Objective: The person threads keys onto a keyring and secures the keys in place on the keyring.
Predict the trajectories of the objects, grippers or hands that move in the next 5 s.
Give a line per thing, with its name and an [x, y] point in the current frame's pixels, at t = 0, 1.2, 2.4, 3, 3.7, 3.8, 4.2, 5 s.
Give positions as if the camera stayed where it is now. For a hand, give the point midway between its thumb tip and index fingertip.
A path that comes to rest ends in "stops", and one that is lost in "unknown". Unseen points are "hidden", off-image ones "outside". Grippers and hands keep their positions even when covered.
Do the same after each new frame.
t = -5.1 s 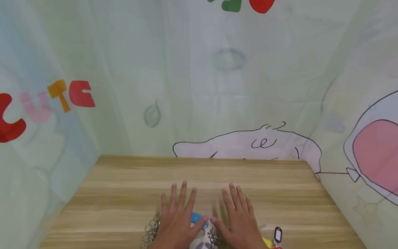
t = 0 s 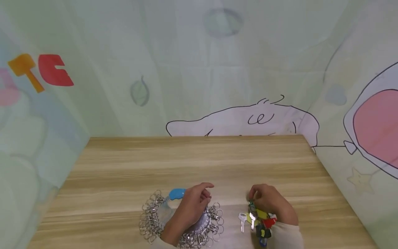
key with green tag: [251, 206] [246, 188] [232, 189] [218, 195] stops
right hand: [246, 201] [240, 184] [217, 178] [203, 190] stops

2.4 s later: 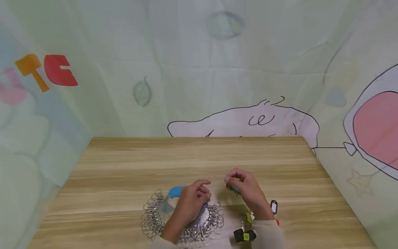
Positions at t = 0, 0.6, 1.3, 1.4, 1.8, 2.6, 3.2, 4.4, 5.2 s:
key with green tag: [233, 188] [218, 195] stops
right hand: [218, 178] [204, 190] [204, 190] [203, 190] [202, 190] [203, 191] [205, 188] stops

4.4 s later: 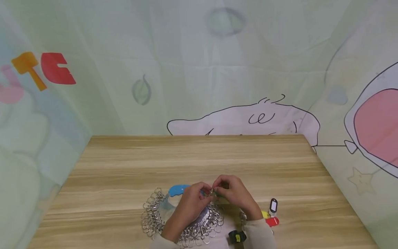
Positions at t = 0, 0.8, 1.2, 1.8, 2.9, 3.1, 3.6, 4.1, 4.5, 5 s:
key with green tag: [216, 193] [216, 193] [216, 193] [217, 194] [225, 185] [225, 186] [223, 183] stops
left hand: [205, 193] [204, 192] [204, 191] [205, 191] [203, 190] [203, 190] [206, 195] [211, 200] stops
right hand: [207, 187] [207, 187] [207, 186] [205, 188] [217, 182] [218, 182] [227, 174] [254, 162] [265, 163] [261, 162]

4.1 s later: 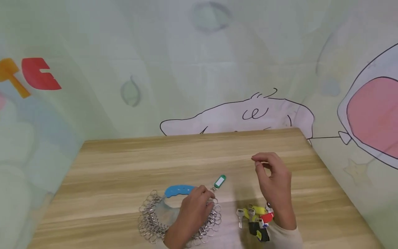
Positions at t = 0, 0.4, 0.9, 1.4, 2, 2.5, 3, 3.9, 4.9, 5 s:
left hand: [206, 200] [208, 199] [207, 198] [207, 204] [206, 198] [205, 198] [202, 198] [199, 190] stops
right hand: [247, 159] [257, 159] [253, 159] [249, 160] [245, 161] [245, 161] [240, 169] [241, 200] [235, 207] [234, 205]

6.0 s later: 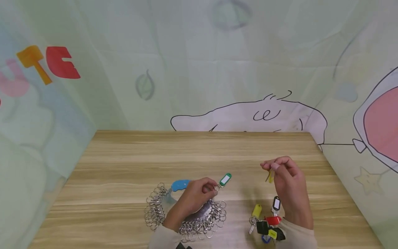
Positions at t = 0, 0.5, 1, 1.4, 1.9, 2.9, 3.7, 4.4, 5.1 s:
key with yellow tag: [271, 176] [242, 187] [231, 195] [229, 196] [229, 198] [223, 192] [225, 192] [225, 188] [225, 187]
right hand: [264, 163] [228, 175] [214, 184] [213, 188] [212, 190] [212, 186] [214, 183] [211, 187] [211, 187]

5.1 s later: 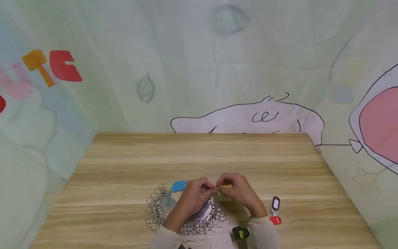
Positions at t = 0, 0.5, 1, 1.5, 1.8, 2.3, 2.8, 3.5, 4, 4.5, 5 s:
key with yellow tag: [225, 187] [222, 194] [221, 192] [223, 193] [224, 194] [224, 194] [223, 196] stops

